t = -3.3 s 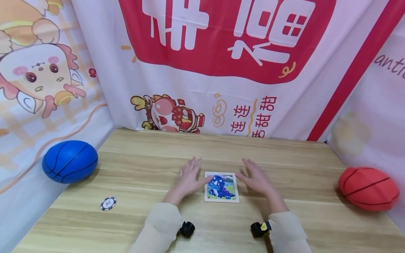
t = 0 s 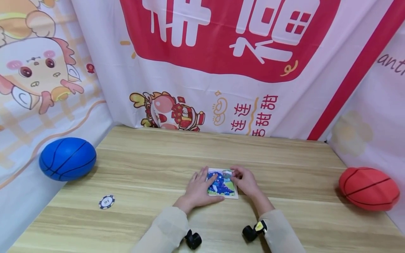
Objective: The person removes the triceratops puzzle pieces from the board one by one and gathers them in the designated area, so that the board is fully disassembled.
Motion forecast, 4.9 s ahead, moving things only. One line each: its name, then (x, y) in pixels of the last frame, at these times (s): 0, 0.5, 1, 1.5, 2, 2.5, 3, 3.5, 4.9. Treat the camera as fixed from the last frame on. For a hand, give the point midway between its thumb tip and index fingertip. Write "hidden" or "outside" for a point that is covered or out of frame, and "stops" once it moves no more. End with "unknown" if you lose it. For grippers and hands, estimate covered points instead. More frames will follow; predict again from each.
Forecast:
puzzle piece with sky and mountain: (228, 174) (244, 167) (268, 164) (281, 167) (283, 168) (281, 169) stops
right hand: (227, 173) (243, 167) (265, 165) (280, 166) (283, 167) (281, 168) (279, 169) (278, 168) (222, 175)

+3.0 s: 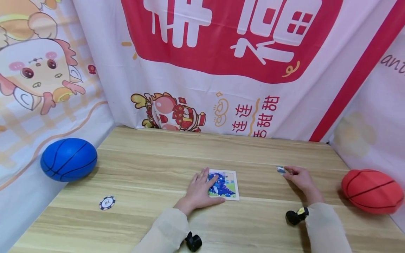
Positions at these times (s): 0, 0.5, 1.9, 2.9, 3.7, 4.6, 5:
right hand: (281, 170) (280, 169) (223, 176) (222, 176) (222, 176) (219, 173) (219, 174)

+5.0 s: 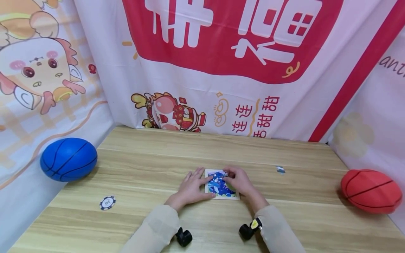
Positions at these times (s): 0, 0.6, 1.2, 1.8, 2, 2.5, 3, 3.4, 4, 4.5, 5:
blue and white puzzle piece: (222, 174) (242, 166) (265, 163) (266, 165) stops
right hand: (219, 174) (240, 166) (262, 163) (265, 165) (263, 166) (263, 166) (262, 159) (240, 161) (214, 176) stops

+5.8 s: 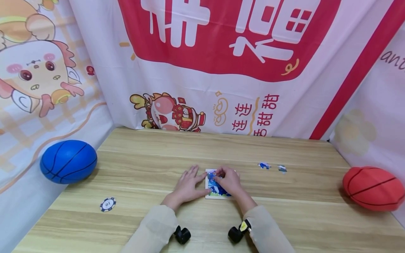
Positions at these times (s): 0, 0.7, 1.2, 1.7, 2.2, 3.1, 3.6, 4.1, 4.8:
blue and lilac corner puzzle piece: (213, 174) (213, 174) (219, 169) (242, 159) (248, 161) (245, 163) stops
right hand: (212, 175) (211, 172) (219, 168) (241, 159) (247, 160) (244, 162) (243, 159) (231, 177) (229, 184)

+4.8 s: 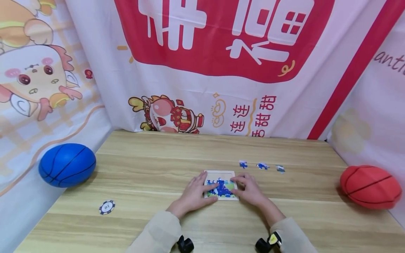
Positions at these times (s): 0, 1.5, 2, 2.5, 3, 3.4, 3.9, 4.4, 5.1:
green and light blue puzzle piece: (230, 185) (231, 182) (251, 174) (272, 172) (286, 178) (285, 181) stops
right hand: (227, 184) (230, 181) (250, 175) (273, 173) (286, 177) (284, 180) (284, 181) (285, 176) (242, 173)

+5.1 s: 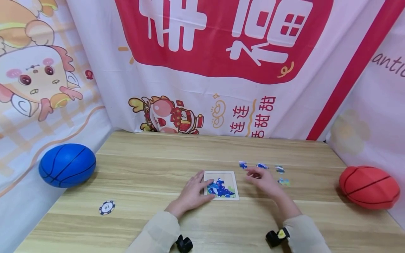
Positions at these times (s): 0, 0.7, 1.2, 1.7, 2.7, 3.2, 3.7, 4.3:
dark blue puzzle piece: (220, 184) (220, 184) (220, 184) (221, 183) (227, 179) (254, 174) (269, 174) (266, 177)
right hand: (242, 173) (219, 184) (219, 184) (219, 184) (227, 179) (252, 174) (269, 173) (265, 176)

